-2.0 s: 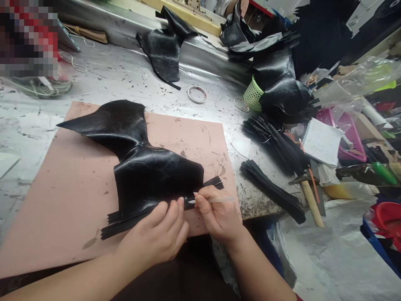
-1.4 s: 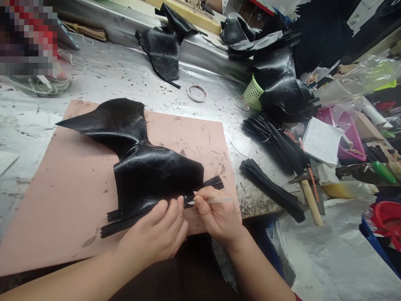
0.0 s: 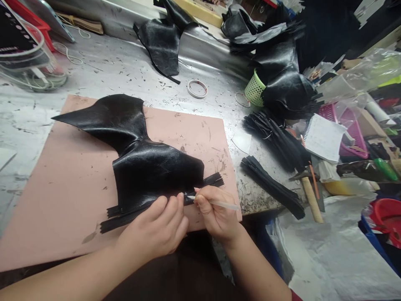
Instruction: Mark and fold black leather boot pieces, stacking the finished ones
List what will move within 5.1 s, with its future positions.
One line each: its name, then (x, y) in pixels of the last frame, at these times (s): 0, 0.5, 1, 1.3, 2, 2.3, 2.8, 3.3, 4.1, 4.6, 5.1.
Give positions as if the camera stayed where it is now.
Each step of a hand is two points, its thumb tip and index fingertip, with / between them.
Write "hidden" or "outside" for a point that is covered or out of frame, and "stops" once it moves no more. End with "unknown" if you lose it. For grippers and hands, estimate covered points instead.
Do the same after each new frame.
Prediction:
glossy black leather boot piece: (138, 148) (136, 151) (109, 189) (33, 248) (87, 228) outside outside outside outside outside outside
narrow black leather strip: (139, 215) (166, 207) (158, 175) (147, 125) outside (25, 162) (104, 181) (105, 182) (97, 185) (86, 199) (77, 241)
left hand: (185, 218)/(179, 214) (101, 190)/(95, 180) (75, 244)/(86, 215) outside unknown
right hand: (201, 199)/(195, 208) (217, 177)/(223, 168) unknown

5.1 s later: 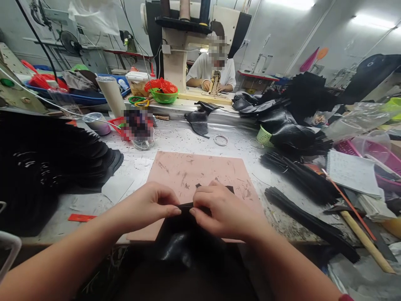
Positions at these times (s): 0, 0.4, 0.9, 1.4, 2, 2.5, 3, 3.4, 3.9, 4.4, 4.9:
glossy black leather boot piece: (187, 238) (188, 240) (192, 241) (195, 244) (199, 243) (200, 244) (201, 241) (201, 240) (200, 234) stops
narrow black leather strip: (187, 206) (186, 208) (193, 212) (197, 212) (209, 208) (212, 204) (216, 197) (217, 195) (221, 189) (218, 193) (218, 194)
left hand: (181, 211)/(180, 215) (181, 213)/(190, 218) (181, 218)/(183, 225) (189, 221)/(199, 223) (205, 216)/(198, 217) (204, 218)/(204, 215) (206, 209)/(199, 212) (209, 208)/(207, 210) (214, 197)/(208, 202) (213, 200)/(212, 202) (218, 197)/(213, 201)
right hand: (194, 212)/(199, 219) (193, 211)/(199, 219) (204, 213)/(206, 218) (204, 216)/(206, 221) (216, 207)/(215, 215) (217, 209)/(218, 221) (220, 206)/(223, 222) (219, 207)/(216, 214) (223, 201)/(222, 206) (222, 197)/(222, 206) (220, 203)/(217, 207)

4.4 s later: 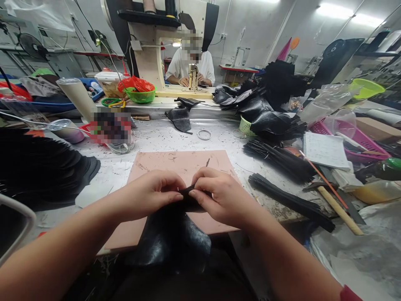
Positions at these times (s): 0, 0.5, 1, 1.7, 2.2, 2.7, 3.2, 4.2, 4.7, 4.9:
glossy black leather boot piece: (172, 234) (171, 235) (171, 234) (173, 231) (175, 227) (174, 224) (173, 226) (172, 225) (164, 209) (169, 193)
narrow black leather strip: (189, 189) (190, 190) (195, 181) (189, 185) (188, 185) (185, 185) (185, 186) (187, 181) (174, 148) (179, 127)
left hand: (184, 197)/(185, 200) (188, 194)/(185, 198) (187, 188)/(185, 195) (182, 192)/(191, 194) (183, 188)/(183, 193) (182, 191)/(187, 194) (181, 191)/(184, 196) (184, 190)/(181, 195) (166, 150)/(172, 150) (155, 140)/(152, 114)
right hand: (193, 192)/(195, 202) (191, 200)/(191, 203) (197, 194)/(198, 197) (194, 194)/(195, 198) (194, 196)/(200, 201) (192, 191)/(195, 195) (189, 194)/(191, 196) (185, 190)/(188, 178) (173, 184)/(175, 180) (178, 159)/(177, 158)

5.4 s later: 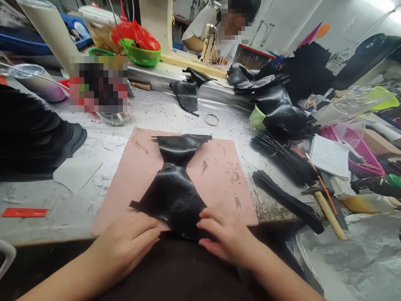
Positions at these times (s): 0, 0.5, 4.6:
glossy black leather boot piece: (175, 177) (175, 179) (189, 90)
small white reinforcement patch: hidden (248, 163) (267, 139)
left hand: (155, 235)/(166, 236) (181, 236)/(177, 241) unknown
right hand: (203, 233)/(198, 227) (199, 249)/(193, 248) (262, 145)/(260, 146)

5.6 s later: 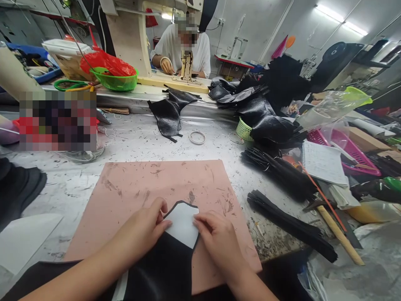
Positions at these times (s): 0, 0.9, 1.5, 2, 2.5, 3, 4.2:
black leather boot piece with white seam tape: (147, 272) (147, 272) (137, 287) (121, 289) (157, 205) (164, 231) (169, 222)
small white reinforcement patch: (183, 224) (184, 225) (175, 225) (182, 235) (181, 151) stops
large white reinforcement patch: (25, 238) (25, 238) (25, 238) (23, 245) (22, 252) (105, 294) (139, 268)
left hand: (166, 219)/(164, 216) (167, 220)/(164, 219) (153, 232)/(165, 227) (27, 249)/(39, 233) outside/(5, 250) outside/(92, 297) outside/(125, 287)
right hand: (198, 220)/(191, 220) (205, 215)/(197, 215) (180, 229)/(172, 213) (178, 217)/(167, 217) (133, 240)/(121, 221) (120, 288)/(125, 267) (152, 249)/(155, 243)

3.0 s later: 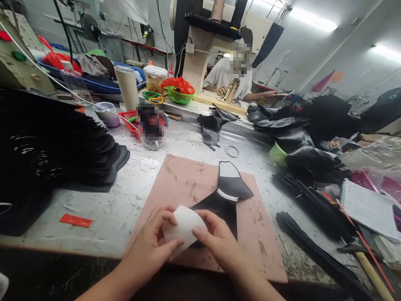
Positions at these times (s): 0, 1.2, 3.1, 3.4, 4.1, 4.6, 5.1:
black leather boot piece with white seam tape: (222, 203) (221, 201) hidden (207, 175) stops
large white reinforcement patch: (184, 227) (195, 226) hidden hidden hidden hidden hidden
long black leather strip: hidden hidden hidden hidden (310, 229) (314, 228) outside
left hand: (178, 236)/(174, 227) (171, 239)/(183, 236) unknown
right hand: (195, 227)/(191, 219) (203, 217)/(203, 216) (309, 229)/(301, 224) (319, 235)/(313, 232) (314, 229)/(306, 228) (319, 229)/(311, 227) outside

